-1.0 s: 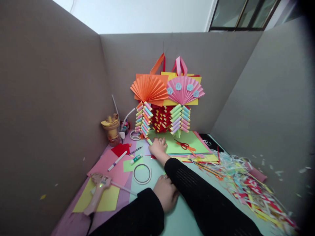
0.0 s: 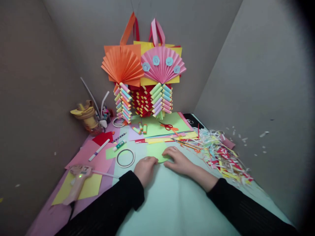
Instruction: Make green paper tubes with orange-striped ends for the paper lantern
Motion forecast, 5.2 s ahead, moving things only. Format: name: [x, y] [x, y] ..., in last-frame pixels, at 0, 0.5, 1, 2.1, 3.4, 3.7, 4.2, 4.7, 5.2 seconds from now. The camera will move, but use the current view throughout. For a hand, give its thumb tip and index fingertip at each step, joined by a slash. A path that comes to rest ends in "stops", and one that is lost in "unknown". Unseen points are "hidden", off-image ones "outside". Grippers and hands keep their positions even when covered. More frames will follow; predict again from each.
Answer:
small green paper square: [159, 154] [161, 169] [161, 171] [164, 170] [163, 172] [163, 172] [166, 169] [169, 177] [167, 177]
orange paper strip: hidden hidden hidden hidden [159, 170] [163, 163] [164, 153] [159, 161] [155, 158]
left hand: [153, 163]/[158, 164] [158, 175]/[159, 172] [155, 181]/[152, 175] [155, 183]/[162, 178] [155, 167]/[156, 164] [153, 166]/[155, 170] [157, 178]/[160, 177] [159, 177]/[161, 175] [147, 162]/[147, 165]
right hand: [165, 162]/[163, 155] [166, 178]/[166, 179] [166, 166]/[165, 165] [174, 135]/[176, 132] [167, 171]/[165, 174] [169, 161]/[172, 163] [173, 154]/[176, 156] [169, 160]/[171, 163] [172, 164]/[173, 164]

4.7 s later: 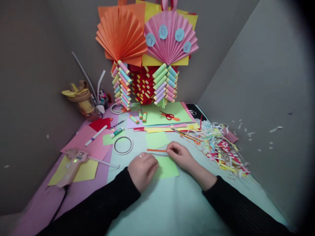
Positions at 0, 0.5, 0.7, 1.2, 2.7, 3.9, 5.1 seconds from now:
pink hot glue gun: [75, 161] [75, 161] [75, 161] [75, 161] [72, 163] [169, 171] [170, 164]
small green paper square: [166, 166] [164, 166] [163, 167] [163, 167] [160, 177] [160, 177] [146, 170]
orange paper strip: [157, 150] [153, 147] [150, 146] [152, 149] [149, 151] stops
left hand: [156, 166]/[158, 163] [144, 150]/[145, 153] [142, 149]/[142, 153] [143, 150]/[143, 150] [73, 173]/[64, 179] [152, 179]/[149, 180] [146, 186]/[146, 178]
right hand: [167, 150]/[169, 152] [170, 153]/[171, 154] [173, 175]/[168, 161] [168, 170]/[164, 156] [163, 169]/[164, 172] [164, 181]/[155, 177] [161, 171]/[159, 171]

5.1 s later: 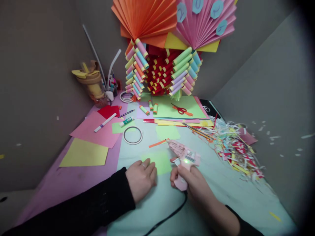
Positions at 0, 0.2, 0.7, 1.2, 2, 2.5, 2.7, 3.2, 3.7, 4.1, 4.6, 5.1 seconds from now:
pink hot glue gun: [184, 159] [176, 163] [162, 162] [158, 162] [159, 162] [162, 162] [163, 162] [166, 161] [170, 162] [173, 162] [178, 161] [183, 161]
small green paper square: [158, 163] [153, 161] [149, 164] [148, 165] [149, 166] [150, 166] [151, 165] [153, 165] [154, 164] [155, 163] stops
left hand: [155, 177]/[156, 170] [151, 174]/[155, 169] [150, 177]/[152, 173] [150, 178]/[153, 170] [150, 178]/[153, 171] [150, 179]/[154, 171] [150, 178]/[153, 171] [149, 178]/[153, 170] stops
right hand: [176, 165]/[171, 164] [168, 169]/[169, 176] [158, 170]/[163, 181] [157, 171]/[163, 177] [157, 171]/[164, 178] [159, 170]/[166, 177] [161, 170]/[167, 177] [164, 169]/[170, 177] [167, 169]/[174, 177] [170, 169]/[175, 177] [173, 169]/[176, 176] [177, 169]/[182, 176]

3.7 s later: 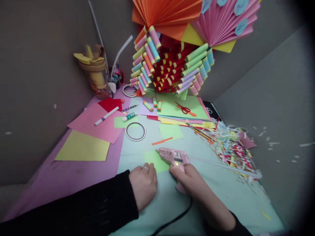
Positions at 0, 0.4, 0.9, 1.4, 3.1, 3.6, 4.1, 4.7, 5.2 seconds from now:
pink hot glue gun: [176, 161] [179, 161] [184, 161] [188, 161] [189, 161] [204, 158] [207, 160] [209, 163] [208, 179]
orange paper strip: [162, 141] [162, 141] [162, 141] [162, 141] [162, 141] [162, 141] [165, 140] [167, 134] [149, 131]
left hand: [151, 175]/[155, 168] [151, 176]/[155, 168] [150, 175]/[154, 168] [149, 175]/[154, 168] [149, 174]/[154, 168] [150, 171]/[153, 171] [159, 141]/[156, 138] [159, 136]/[158, 138] [147, 138]/[142, 140]
right hand: [172, 168]/[178, 177] [174, 168]/[178, 176] [178, 168]/[179, 175] [182, 168]/[185, 175] [184, 170]/[194, 179] [195, 162]/[189, 159] [203, 165]/[188, 162] [204, 167]/[189, 164] [200, 191]/[187, 178]

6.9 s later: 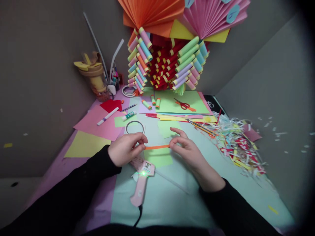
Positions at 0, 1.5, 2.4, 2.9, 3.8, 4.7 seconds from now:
left hand: [144, 146]/[146, 145] [154, 199]/[152, 172] [162, 190]/[148, 165] [162, 188]/[148, 162] [161, 186]/[148, 162] [161, 186]/[150, 160]

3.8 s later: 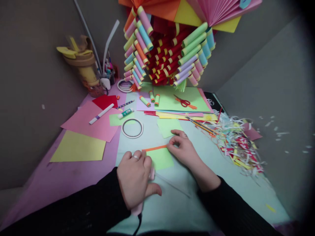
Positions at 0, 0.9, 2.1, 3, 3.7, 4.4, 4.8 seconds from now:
pink hot glue gun: [152, 174] [152, 174] [152, 174] [152, 174] [142, 178] [150, 175] [190, 180]
left hand: [163, 193]/[147, 165] [163, 193]/[149, 164] [163, 186]/[148, 159] [161, 189]/[149, 163] [129, 206]/[136, 204] [138, 214]/[147, 208] [133, 184]/[137, 186]
right hand: [169, 145]/[170, 147] [171, 144]/[171, 146] [167, 151]/[157, 149] [177, 147]/[166, 148] outside/[153, 213] [146, 194]/[144, 200] [171, 192]/[166, 187]

